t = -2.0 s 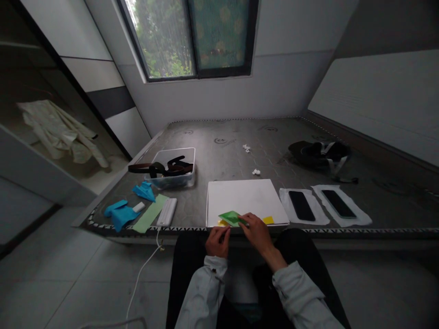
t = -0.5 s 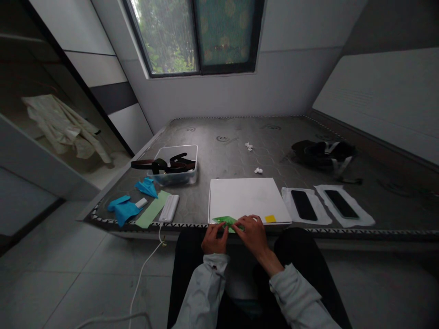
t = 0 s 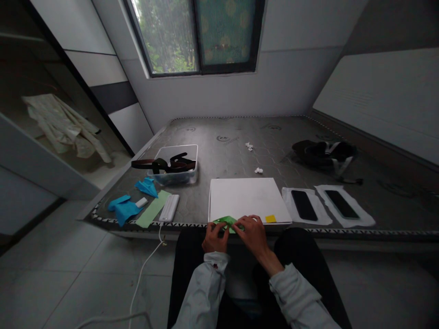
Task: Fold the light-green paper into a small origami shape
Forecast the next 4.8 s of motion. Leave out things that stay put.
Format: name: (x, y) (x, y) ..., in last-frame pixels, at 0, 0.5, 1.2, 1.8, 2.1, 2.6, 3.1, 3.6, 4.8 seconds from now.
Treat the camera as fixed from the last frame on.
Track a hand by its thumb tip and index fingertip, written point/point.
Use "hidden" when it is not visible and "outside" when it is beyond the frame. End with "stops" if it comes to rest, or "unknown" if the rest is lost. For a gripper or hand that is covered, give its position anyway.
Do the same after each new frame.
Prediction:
light-green origami paper: (227, 223) (237, 221) (236, 220) (230, 223) (223, 222) (225, 223) (226, 226) (228, 226) (241, 224)
left hand: (225, 227)/(225, 225) (225, 226)/(224, 229) (223, 226)/(225, 226) (219, 228)/(221, 229) (215, 230)/(216, 226) (222, 232)/(225, 226) (219, 234)/(223, 227) (222, 234)/(227, 229) (216, 221)/(216, 220)
right hand: (234, 222)/(234, 227) (255, 208)/(252, 211) (258, 209)/(255, 210) (248, 211)/(248, 215) (246, 212)/(247, 217) (235, 226)/(231, 222) (236, 223)/(233, 218) (239, 220)/(235, 219) (269, 206)/(264, 208)

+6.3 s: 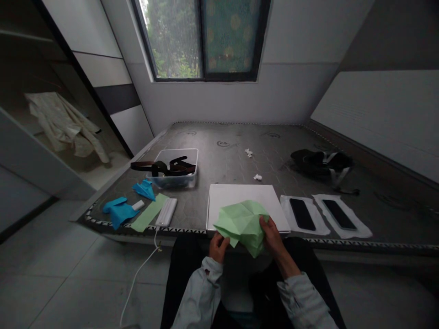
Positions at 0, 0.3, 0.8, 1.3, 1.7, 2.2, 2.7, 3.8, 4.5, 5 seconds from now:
light-green origami paper: (241, 225) (245, 225) (251, 245) (242, 235) (244, 234) (240, 225) (246, 227) (237, 229) (243, 226) (240, 228)
right hand: (261, 216)/(255, 213) (271, 210)/(269, 207) (262, 215)/(261, 217) (256, 224)/(256, 226) (261, 223)/(258, 222) (277, 208)/(258, 209) (250, 220)/(250, 212) (234, 260)/(229, 238) (251, 225)/(248, 221) (244, 230)/(243, 224)

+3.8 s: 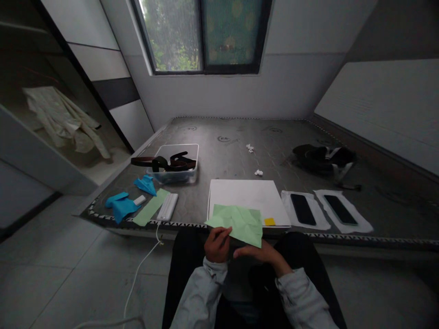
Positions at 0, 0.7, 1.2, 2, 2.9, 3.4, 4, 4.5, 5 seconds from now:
light-green origami paper: (237, 224) (244, 221) (241, 223) (243, 217) (233, 224) (238, 218) (237, 224) (238, 228) (240, 222)
left hand: (226, 233)/(231, 229) (223, 229)/(219, 216) (229, 234)/(232, 234) (228, 227)/(223, 218) (224, 225)/(229, 229) (225, 225)/(227, 223) (235, 238)/(228, 217) (235, 236)/(213, 212) (230, 234)/(228, 235)
right hand: (234, 254)/(229, 232) (251, 220)/(248, 216) (245, 225)/(243, 219) (244, 224)/(241, 222) (246, 227)/(238, 219) (248, 217)/(248, 222) (245, 222)/(242, 223) (248, 219)/(245, 219) (247, 220)/(243, 218)

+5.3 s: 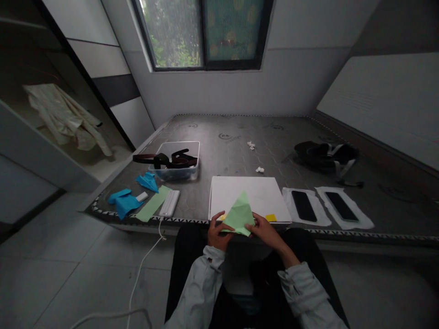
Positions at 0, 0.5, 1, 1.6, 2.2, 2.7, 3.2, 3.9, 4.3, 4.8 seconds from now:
light-green origami paper: (239, 216) (238, 215) (239, 221) (239, 228) (226, 214) (226, 214) (226, 215) (226, 217) (225, 218) (228, 222)
left hand: (232, 230)/(231, 231) (226, 220)/(222, 223) (229, 223)/(232, 223) (233, 224)/(234, 228) (228, 221)/(229, 229) (229, 221)/(230, 225) (229, 221)/(230, 224) (228, 225)/(229, 224) (227, 225)/(230, 226) (230, 225)/(228, 230)
right hand: (244, 225)/(242, 216) (246, 218)/(240, 219) (243, 221)/(243, 226) (245, 219)/(247, 218) (230, 230)/(230, 216) (231, 229)/(230, 216) (231, 229)/(230, 216) (232, 232)/(226, 220) (232, 231)/(227, 215) (240, 230)/(229, 215)

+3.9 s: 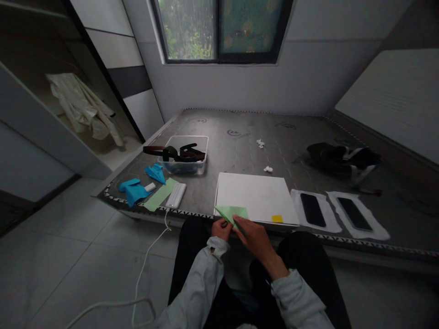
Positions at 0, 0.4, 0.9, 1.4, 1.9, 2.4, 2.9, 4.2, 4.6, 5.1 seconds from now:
light-green origami paper: (232, 214) (231, 215) (233, 219) (237, 226) (240, 228) (240, 227) (241, 232) (238, 221) stops
left hand: (233, 222)/(234, 221) (233, 221)/(235, 223) (235, 222)/(233, 227) (233, 224)/(229, 213) (232, 224)/(231, 216) (229, 225)/(233, 217) (231, 227)/(234, 224) stops
right hand: (237, 229)/(232, 217) (237, 228)/(233, 212) (246, 228)/(235, 212) (250, 225)/(243, 210) (253, 223)/(244, 216) (254, 222)/(245, 218) (248, 216)/(246, 215) (246, 237)/(244, 218) (247, 232)/(244, 224) (248, 228)/(243, 224)

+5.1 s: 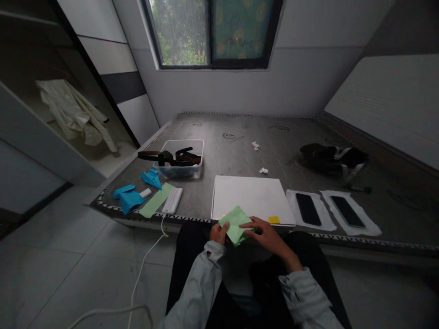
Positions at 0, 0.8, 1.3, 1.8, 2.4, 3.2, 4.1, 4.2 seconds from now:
light-green origami paper: (236, 225) (239, 225) (242, 231) (237, 223) (237, 222) (235, 222) (244, 233) (244, 233)
left hand: (230, 221)/(229, 229) (226, 217)/(232, 228) (234, 223)/(234, 226) (223, 217)/(226, 225) (233, 224)/(226, 216) (229, 228)/(229, 226) (235, 224)/(232, 222) (236, 226)/(234, 225)
right hand: (244, 231)/(240, 227) (247, 217)/(248, 222) (244, 220)/(242, 222) (248, 223)/(246, 214) (247, 224)/(247, 215) (250, 221)/(244, 218) (244, 223)/(242, 222) (245, 222)/(243, 223)

